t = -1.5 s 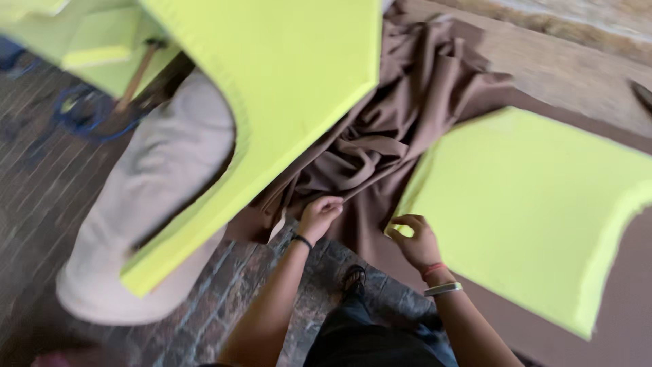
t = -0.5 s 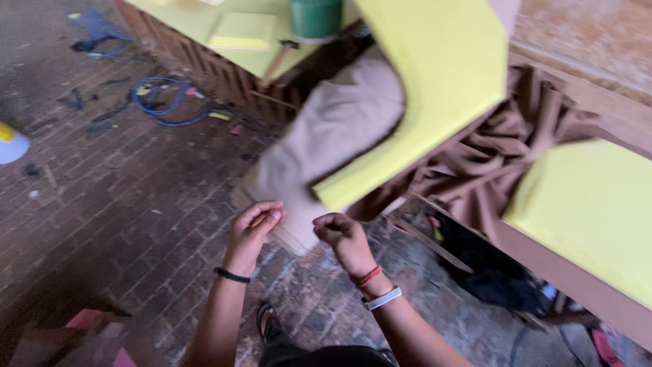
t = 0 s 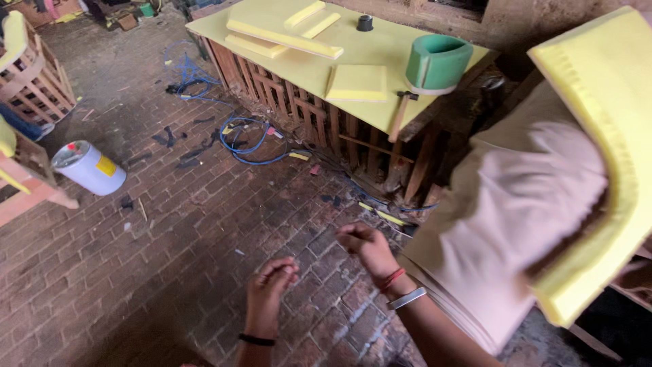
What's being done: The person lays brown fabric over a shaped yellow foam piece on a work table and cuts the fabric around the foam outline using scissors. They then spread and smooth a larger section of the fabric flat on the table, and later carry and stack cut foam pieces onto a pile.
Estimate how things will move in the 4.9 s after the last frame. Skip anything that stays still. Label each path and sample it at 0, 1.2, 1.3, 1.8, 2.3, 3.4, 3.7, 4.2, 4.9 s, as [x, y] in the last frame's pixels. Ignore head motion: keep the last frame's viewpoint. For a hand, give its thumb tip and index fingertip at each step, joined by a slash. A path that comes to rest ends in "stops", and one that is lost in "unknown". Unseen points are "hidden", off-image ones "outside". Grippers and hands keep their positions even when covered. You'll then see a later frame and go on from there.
L-shaped yellow foam panel with curved cutout: [277, 22] [277, 22] [277, 22] [279, 31] [298, 3] [268, 4] [268, 19] stops
squarish beveled yellow foam panel: [321, 24] [321, 24] [321, 24] [321, 24] [293, 44] [282, 52] [290, 71] [291, 101] [324, 72]
left hand: [287, 269]/[290, 261] [238, 102]/[242, 103] [238, 93]/[242, 93] [248, 74]/[252, 74] [266, 51]/[267, 56] [249, 50]/[258, 56] [256, 66]/[266, 75] [243, 98]/[261, 113] [282, 68]/[281, 71]
right hand: [342, 238]/[337, 233] [275, 92]/[275, 96] [273, 82]/[274, 86] [276, 53]/[274, 58] outside outside [247, 38]/[255, 40] [254, 121]/[270, 129] [284, 97]/[299, 100]

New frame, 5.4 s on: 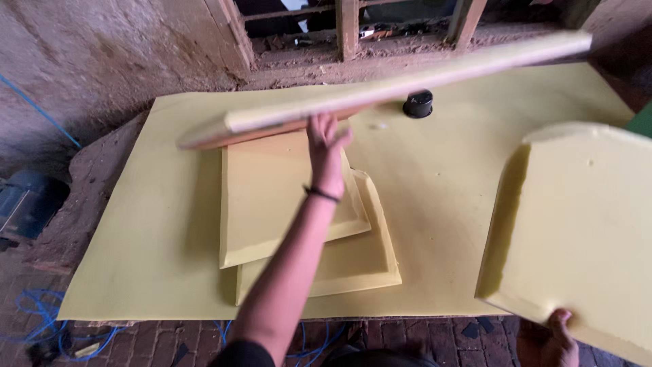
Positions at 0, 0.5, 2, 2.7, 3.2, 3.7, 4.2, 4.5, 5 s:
L-shaped yellow foam panel with curved cutout: [326, 109] [314, 81] [300, 168] [308, 178] stops
squarish beveled yellow foam panel: [579, 234] [508, 141] stops
squarish beveled yellow foam panel with dark mark: [277, 199] [277, 199] [478, 258] [608, 171] [366, 132] [262, 145] [253, 103] [249, 63] [261, 77]
left hand: [346, 135]/[314, 112] [327, 109]/[280, 97] [319, 187]/[299, 201] [432, 239]/[441, 234] [370, 187]/[361, 179] [294, 196]/[288, 191] [285, 148]/[286, 150] [291, 104]/[291, 106] [306, 103]/[299, 101]
right hand: [573, 310]/[562, 294] [448, 246]/[442, 245] [533, 268]/[516, 264] [528, 230]/[509, 226] [446, 157]/[432, 160] [346, 58]/[330, 84] [386, 118]/[374, 118] [406, 158]/[394, 158] [446, 192]/[434, 191]

